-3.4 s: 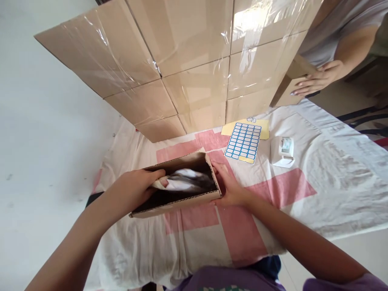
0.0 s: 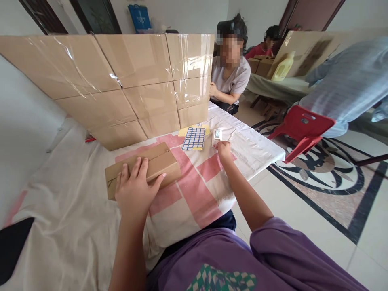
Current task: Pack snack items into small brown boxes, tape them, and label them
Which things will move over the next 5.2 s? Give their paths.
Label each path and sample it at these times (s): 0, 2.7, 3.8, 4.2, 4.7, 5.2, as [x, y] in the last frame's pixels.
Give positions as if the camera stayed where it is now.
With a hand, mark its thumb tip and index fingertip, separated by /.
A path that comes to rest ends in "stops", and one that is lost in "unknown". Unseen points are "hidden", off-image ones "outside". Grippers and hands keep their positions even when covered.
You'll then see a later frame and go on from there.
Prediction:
left hand: [161, 173]/[145, 158] [161, 173]/[145, 159] [161, 177]/[137, 159] [162, 176]/[138, 163] [161, 175]/[148, 168] [159, 175]/[150, 169]
right hand: [215, 144]/[214, 145] [218, 144]/[216, 147] [147, 159]/[146, 161] [143, 160]/[142, 163] [144, 162]/[144, 167] [143, 159]/[145, 161]

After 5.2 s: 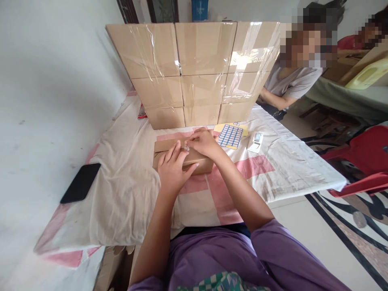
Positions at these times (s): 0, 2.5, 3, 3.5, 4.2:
small brown cardboard box: [183, 157] hidden [175, 152] stops
strip of clear tape: [186, 148] [180, 142] stops
small blue-edged label: hidden [216, 145] [210, 151] [208, 152] [206, 153]
right hand: [186, 143]/[186, 145] [218, 145]/[220, 145] [212, 155]/[212, 152] [209, 153]/[211, 154] [206, 153]/[209, 153]

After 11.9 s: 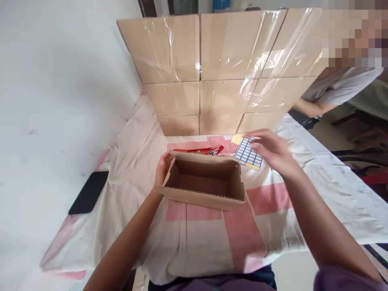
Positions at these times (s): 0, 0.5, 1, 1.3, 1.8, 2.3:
small brown cardboard box: [203, 181] [203, 190] [207, 199] [207, 203] [205, 191] [209, 190]
red snack packet: [201, 151] [227, 95] [196, 178] [189, 189] hidden hidden
left hand: [162, 159]/[174, 152] [149, 220]/[180, 182] [181, 202]/[175, 205] [175, 202]/[172, 204] [175, 191]/[153, 171] [214, 203]/[208, 181]
right hand: [253, 146]/[244, 141] [228, 127]/[225, 121] [219, 198]/[212, 187] [218, 190]/[207, 185] [234, 183]/[239, 155] [249, 186]/[239, 173]

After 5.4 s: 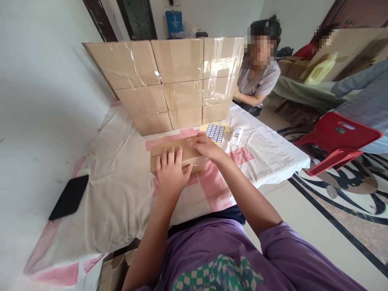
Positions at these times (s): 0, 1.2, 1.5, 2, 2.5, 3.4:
small brown cardboard box: [178, 157] [178, 157] [178, 156] [180, 155] [178, 153] [172, 150]
strip of clear tape: [190, 145] hidden hidden hidden hidden [180, 149]
left hand: [188, 164]/[180, 149] [189, 164]/[188, 152] [188, 162]/[191, 150] [193, 160]/[198, 152] [190, 161]/[195, 152] [180, 162]/[184, 155]
right hand: [191, 143]/[195, 149] [187, 146]/[195, 137] [187, 144]/[191, 139] [197, 131]/[199, 136] unknown

